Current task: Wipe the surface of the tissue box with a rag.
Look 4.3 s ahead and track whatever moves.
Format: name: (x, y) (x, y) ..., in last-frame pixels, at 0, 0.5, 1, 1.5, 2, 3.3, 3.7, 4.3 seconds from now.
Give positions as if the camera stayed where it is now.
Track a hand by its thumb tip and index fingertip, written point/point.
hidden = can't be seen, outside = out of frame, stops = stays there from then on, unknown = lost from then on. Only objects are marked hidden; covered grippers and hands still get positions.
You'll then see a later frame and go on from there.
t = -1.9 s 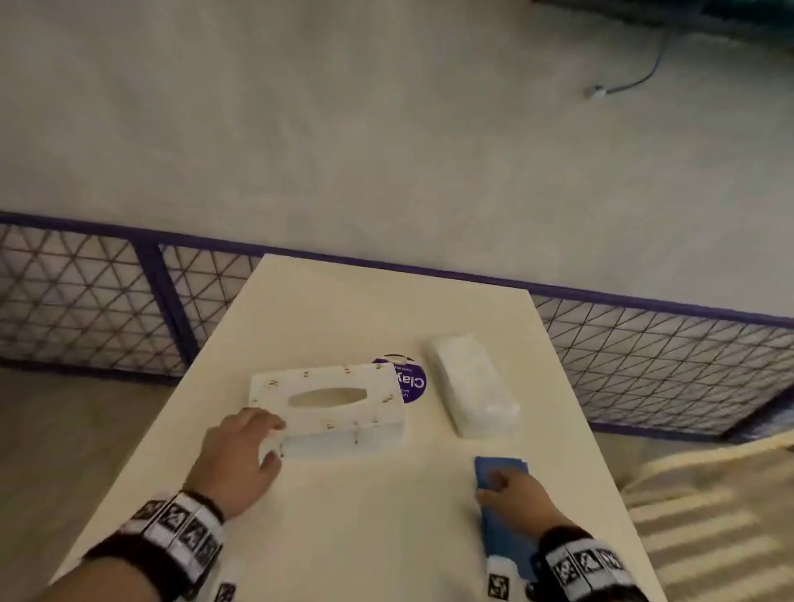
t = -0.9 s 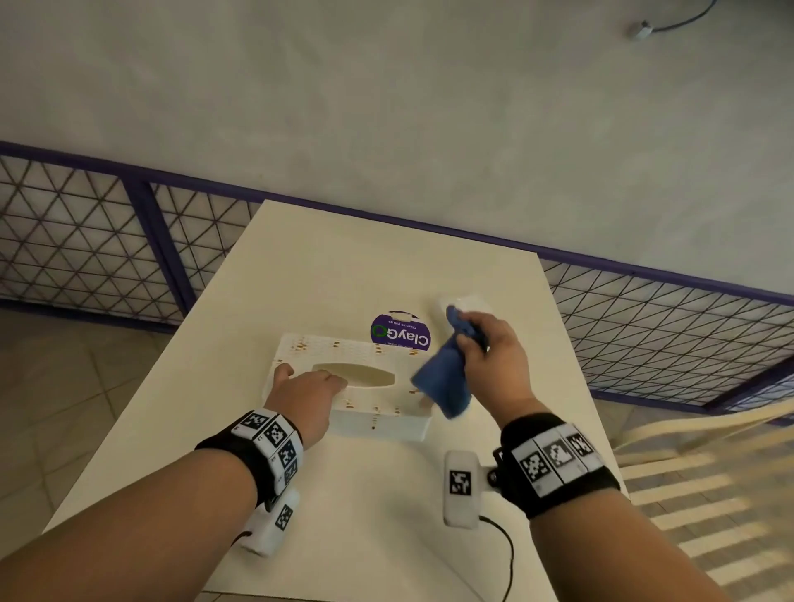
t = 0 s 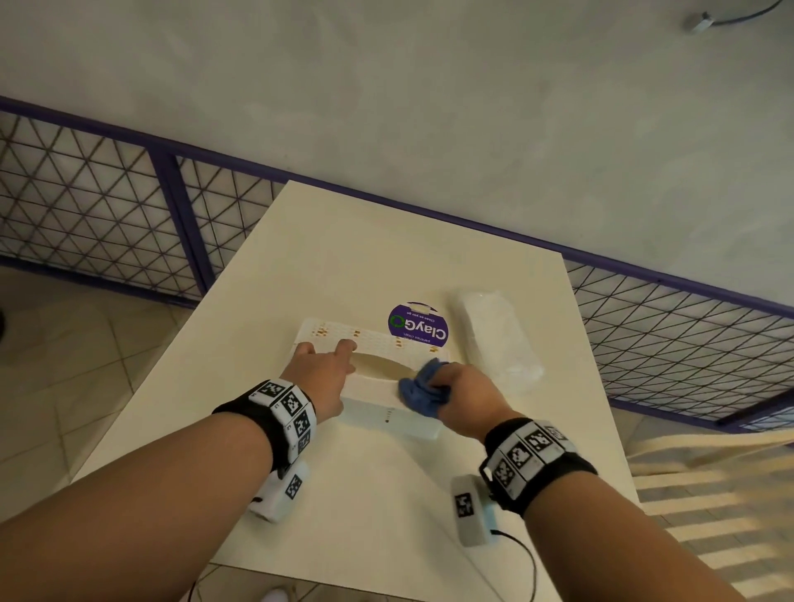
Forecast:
white plastic tissue box: (370, 376) (372, 377) (375, 376) (358, 378) (345, 372) (380, 397) (385, 392) (388, 391)
blue rag: (422, 390) (423, 388) (423, 391) (470, 361) (382, 374) (390, 395) (429, 371) (432, 367)
left hand: (337, 391)/(356, 338) (334, 395)/(353, 351) (338, 374)/(366, 366) (356, 415)/(373, 370) (392, 447)/(376, 402) (344, 438)/(371, 394) (339, 449)/(365, 393) (340, 451)/(367, 390)
right hand: (417, 400)/(434, 404) (428, 401)/(424, 399) (436, 411)/(420, 384) (481, 361)/(481, 335) (388, 389)/(385, 360) (403, 403)/(378, 386) (433, 381)/(431, 386) (432, 383)/(417, 376)

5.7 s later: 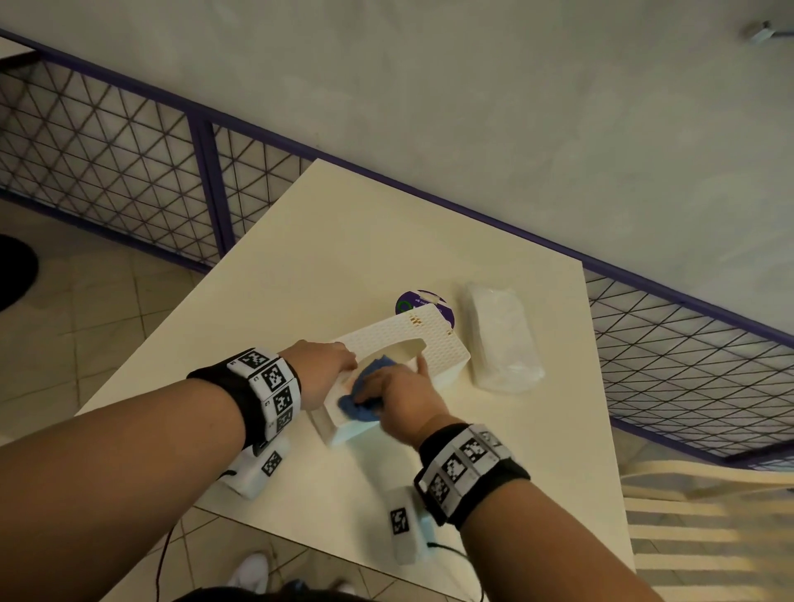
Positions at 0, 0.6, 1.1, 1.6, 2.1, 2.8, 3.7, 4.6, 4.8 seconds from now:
white plastic tissue box: (387, 360) (391, 363) (380, 377) (372, 383) (371, 384) (371, 385) (342, 387) (331, 394) (337, 404)
blue rag: (365, 391) (346, 402) (453, 345) (413, 363) (413, 354) (427, 355) (344, 350) (327, 360) (323, 387)
left hand: (325, 390)/(356, 367) (326, 389)/(354, 368) (348, 416)/(347, 372) (349, 416)/(365, 381) (352, 416)/(365, 382) (355, 418)/(367, 382) (327, 421)/(315, 341) (314, 428)/(318, 340) (315, 426)/(316, 335)
right hand: (350, 403)/(353, 402) (359, 421)/(334, 407) (474, 339)/(457, 317) (420, 384)/(418, 360) (418, 368)/(421, 343) (439, 371)/(437, 351) (351, 366)/(346, 360) (342, 363)/(332, 351) (324, 384)/(320, 381)

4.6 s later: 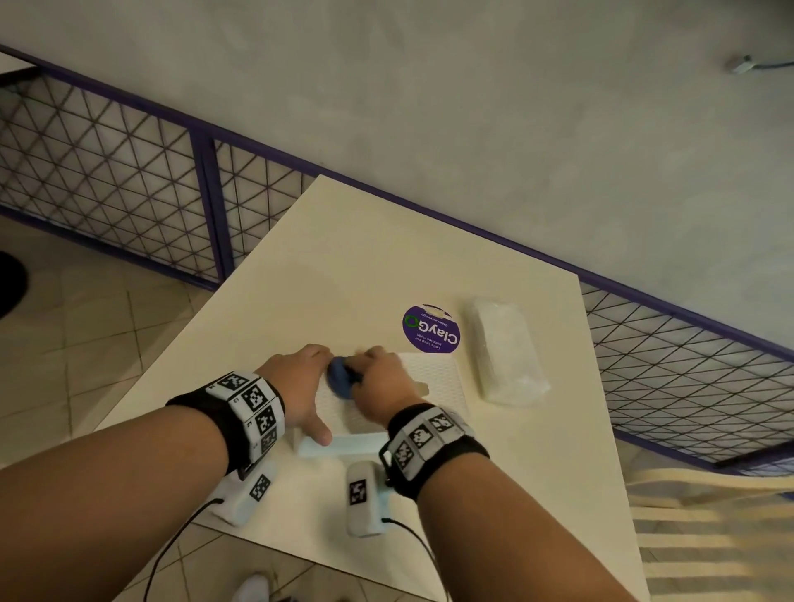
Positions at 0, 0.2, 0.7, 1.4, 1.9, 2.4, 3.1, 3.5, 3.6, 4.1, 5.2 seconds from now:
white plastic tissue box: (354, 412) (360, 422) (393, 380) (384, 388) (384, 398) (389, 397) (395, 401) (392, 381) (392, 381) (392, 381) (471, 387)
blue rag: (341, 377) (340, 404) (327, 406) (357, 415) (425, 399) (435, 371) (452, 415) (489, 416) (489, 416) (478, 423) (511, 350)
left hand: (334, 446)/(332, 357) (335, 444)/(331, 352) (331, 442)/(330, 349) (332, 444)/(332, 352) (329, 442)/(336, 353) (330, 443)/(334, 354) (342, 445)/(337, 360) (467, 424)/(446, 352) (491, 421)/(471, 373) (451, 418)/(467, 402) (443, 369)/(470, 368)
right hand: (356, 380)/(345, 367) (342, 401)/(336, 398) (339, 421)/(319, 400) (367, 420)/(352, 409) (440, 418)/(424, 409) (441, 378)/(429, 366) (459, 417)/(445, 395) (512, 387)/(508, 389) (507, 384)/(503, 389) (497, 406)/(484, 396) (500, 358)/(526, 311)

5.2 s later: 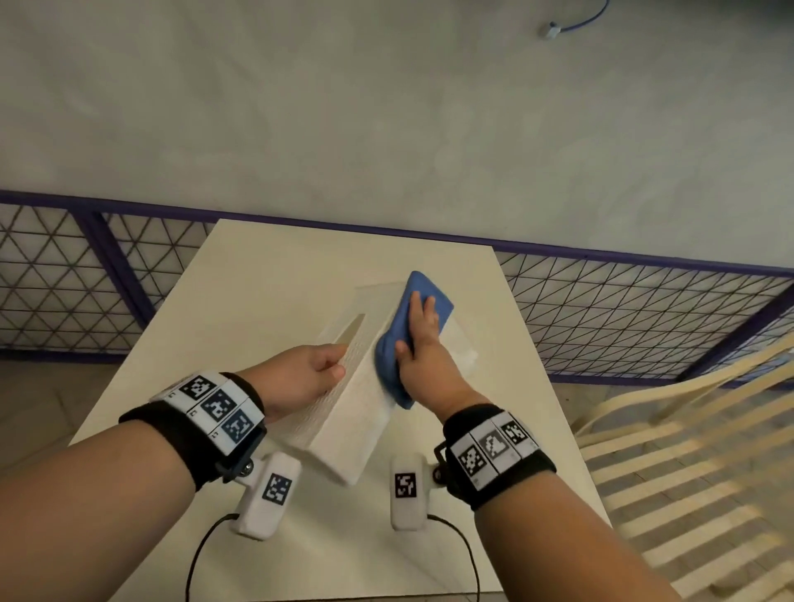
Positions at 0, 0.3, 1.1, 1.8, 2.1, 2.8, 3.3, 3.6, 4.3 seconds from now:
white plastic tissue box: (360, 379) (343, 322) (352, 350) (341, 351) (317, 370) (254, 320) (296, 329) (294, 323) (278, 320)
blue rag: (407, 333) (346, 374) (390, 302) (393, 305) (384, 353) (351, 346) (343, 289) (357, 292) (312, 326)
left hand: (344, 370)/(369, 361) (343, 340)/(357, 336) (340, 351)/(360, 318) (327, 371)/(334, 325) (295, 387)/(321, 346) (298, 375)/(303, 281) (291, 347)/(285, 296) (283, 352)/(275, 293) (299, 356)/(284, 300)
right hand: (398, 343)/(411, 293) (332, 401)/(348, 341) (378, 308)/(396, 266) (391, 286)/(417, 256) (383, 323)/(399, 311) (368, 321)/(358, 321) (332, 285)/(333, 264) (354, 281)/(371, 269) (303, 318)/(315, 265)

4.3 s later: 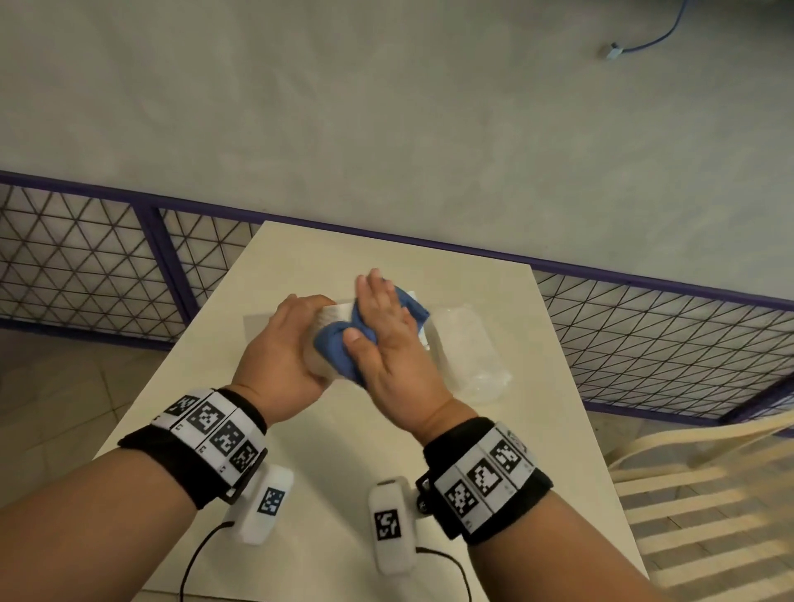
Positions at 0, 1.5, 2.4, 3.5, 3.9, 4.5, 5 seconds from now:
white plastic tissue box: (325, 329) (334, 325) (341, 313) (344, 324) (356, 332) (350, 326) (361, 341)
blue rag: (357, 338) (358, 351) (359, 339) (357, 341) (399, 336) (384, 337) (398, 357)
left hand: (339, 364)/(330, 308) (336, 363)/(340, 283) (304, 374)/(280, 305) (306, 383)/(311, 314) (312, 380)/(322, 311) (332, 372)/(341, 302) (318, 386)/(334, 315)
right hand: (351, 329)/(365, 277) (345, 360)/(350, 274) (347, 327)/(375, 292) (356, 321)/(370, 279) (396, 311)/(412, 286) (383, 310)/(402, 277) (406, 329)/(406, 292)

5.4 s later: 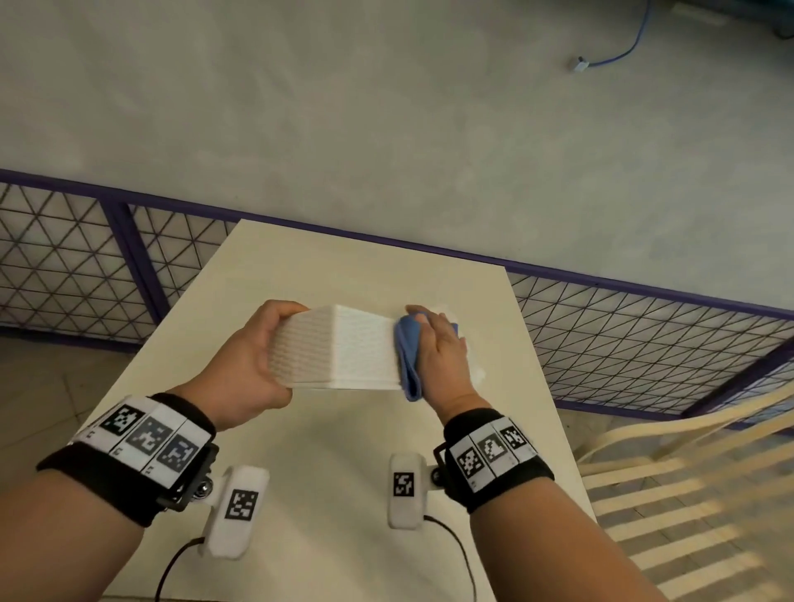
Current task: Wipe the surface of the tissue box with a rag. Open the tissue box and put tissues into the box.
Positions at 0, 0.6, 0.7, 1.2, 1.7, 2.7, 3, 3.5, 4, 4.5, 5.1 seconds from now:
white plastic tissue box: (347, 349) (337, 345) (335, 343) (313, 339) (294, 323) (320, 329) (318, 337) (324, 372) (313, 393) (320, 393) (320, 393)
blue rag: (411, 355) (424, 358) (424, 356) (402, 353) (353, 343) (410, 326) (391, 334) (416, 369) (453, 490) (458, 478) (445, 511)
left hand: (289, 389)/(307, 324) (276, 389)/(296, 311) (272, 388)/(293, 309) (239, 382)/(267, 296) (339, 360)/(350, 286) (316, 366)/(321, 300) (309, 364)/(319, 307) (318, 401)/(331, 344) (312, 460)/(345, 398) (313, 446)/(343, 417) (305, 473)/(331, 452)
right hand: (419, 315)/(401, 307) (438, 325)/(434, 314) (436, 322)/(433, 314) (390, 393)/(398, 300) (350, 365)/(354, 292) (401, 301)/(397, 281) (388, 301)/(391, 273) (421, 340)/(407, 326) (448, 464)/(438, 439) (447, 498)/(441, 448) (330, 419)/(335, 334)

